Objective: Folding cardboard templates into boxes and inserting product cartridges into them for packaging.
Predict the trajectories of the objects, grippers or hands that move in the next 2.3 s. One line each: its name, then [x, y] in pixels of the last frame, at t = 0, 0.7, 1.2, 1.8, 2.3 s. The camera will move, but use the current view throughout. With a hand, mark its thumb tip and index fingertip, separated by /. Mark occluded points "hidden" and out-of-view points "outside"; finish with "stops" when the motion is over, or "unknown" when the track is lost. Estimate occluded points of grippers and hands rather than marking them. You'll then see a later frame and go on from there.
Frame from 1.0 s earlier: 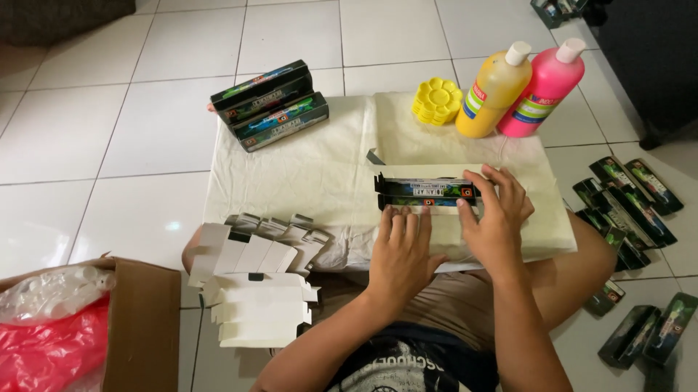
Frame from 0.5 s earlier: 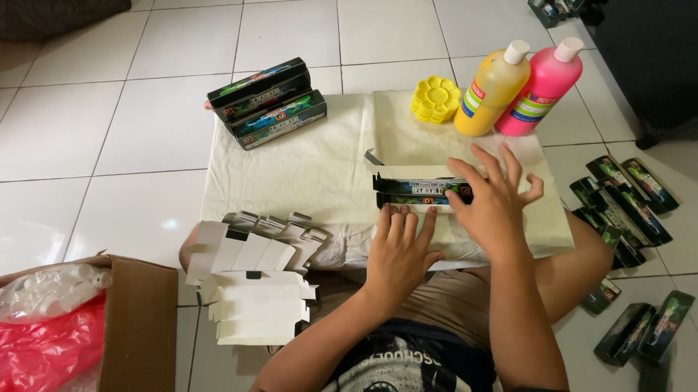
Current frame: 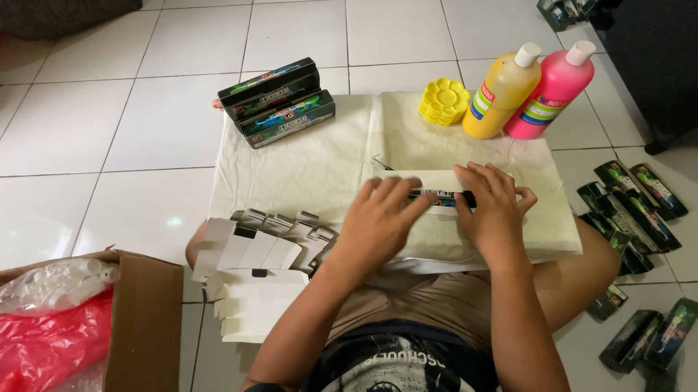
left hand: [412, 201]/[432, 194] [388, 194]/[395, 179] [433, 219]/[432, 182] [427, 198]/[427, 187] [424, 195]/[425, 189]
right hand: [457, 195]/[455, 169] [483, 199]/[477, 170] [503, 210]/[478, 182] [462, 216]/[467, 191] [461, 210]/[464, 207]

